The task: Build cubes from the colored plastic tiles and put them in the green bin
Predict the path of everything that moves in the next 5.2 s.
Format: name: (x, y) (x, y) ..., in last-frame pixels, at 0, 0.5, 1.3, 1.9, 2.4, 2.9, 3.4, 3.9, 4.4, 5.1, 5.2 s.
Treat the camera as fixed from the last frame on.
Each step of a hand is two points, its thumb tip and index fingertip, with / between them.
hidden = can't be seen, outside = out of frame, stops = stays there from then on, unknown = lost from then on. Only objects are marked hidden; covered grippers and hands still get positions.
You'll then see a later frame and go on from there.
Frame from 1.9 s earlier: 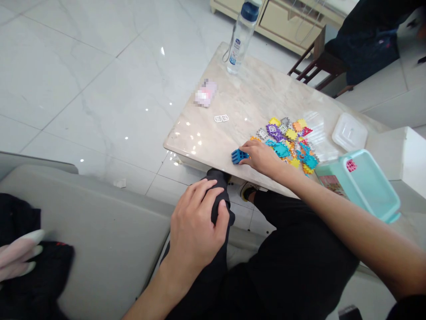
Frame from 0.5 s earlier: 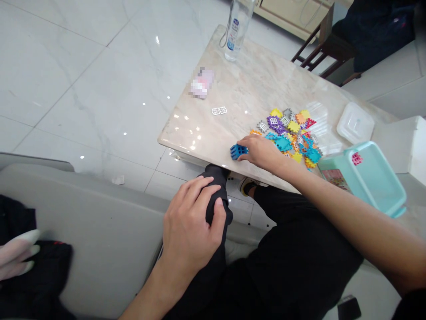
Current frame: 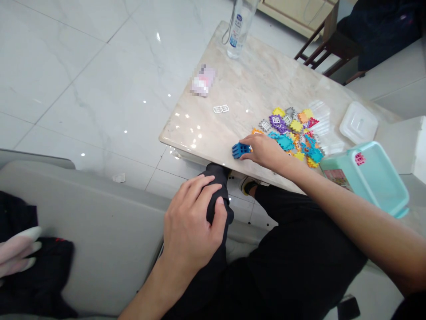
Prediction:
stack of blue plastic tiles: (239, 150) (239, 150) (239, 151) (239, 151) (239, 152) (290, 221) hidden hidden hidden hidden hidden
left hand: (218, 199)/(223, 189) (218, 199)/(223, 188) (217, 198)/(223, 187) (217, 198)/(223, 187) (217, 197)/(223, 187) (270, 239)/(249, 187) unknown
right hand: (240, 157)/(238, 145) (239, 157)/(237, 143) (237, 164)/(232, 142) (237, 160)/(231, 148) (238, 160)/(235, 152) (265, 244)/(264, 198) unknown

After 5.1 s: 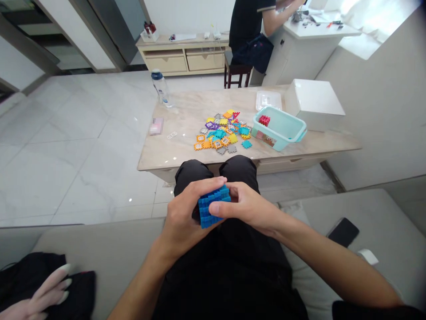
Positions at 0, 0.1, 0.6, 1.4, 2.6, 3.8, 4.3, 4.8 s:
stack of blue plastic tiles: (214, 206) (210, 203) (198, 203) (177, 208) (262, 168) (237, 142) (272, 108) (259, 150)
left hand: (227, 211)/(225, 185) (224, 208)/(221, 182) (208, 206)/(205, 185) (186, 232)/(186, 186) (264, 176)/(266, 156) (244, 140)/(231, 133) (278, 104)/(272, 108) (262, 150)/(258, 140)
right hand: (208, 216)/(201, 204) (202, 215)/(199, 204) (182, 217)/(188, 207) (184, 203)/(170, 194) (266, 159)/(258, 151) (279, 180)/(278, 173) unknown

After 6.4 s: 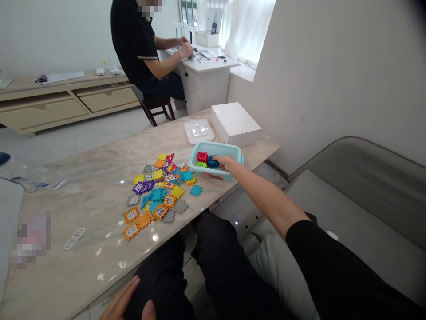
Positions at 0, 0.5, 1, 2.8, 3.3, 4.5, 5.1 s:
orange tile with white window: (160, 212) (160, 212) (160, 212) (167, 214) (155, 219) (135, 236) (134, 236)

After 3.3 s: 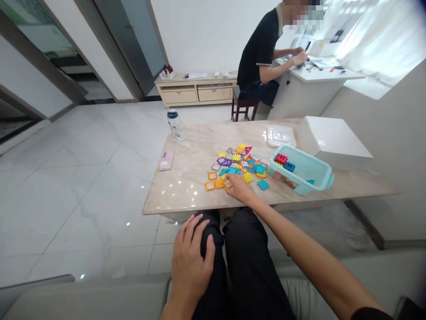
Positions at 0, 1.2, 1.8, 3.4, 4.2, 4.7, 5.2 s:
orange tile with white window: (228, 183) (211, 186) (211, 186) (211, 186) (207, 183) stops
orange tile with white window: (212, 176) (212, 176) (212, 176) (212, 176) (213, 176) (211, 183) (213, 304)
left hand: (207, 236)/(209, 221) (194, 239)/(195, 219) (190, 241)/(193, 222) (187, 241)/(190, 224) unknown
right hand: (227, 188)/(223, 180) (211, 191)/(208, 190) (211, 190)/(209, 191) (211, 189)/(209, 190) (216, 178)/(212, 171) (220, 187)/(212, 187) outside

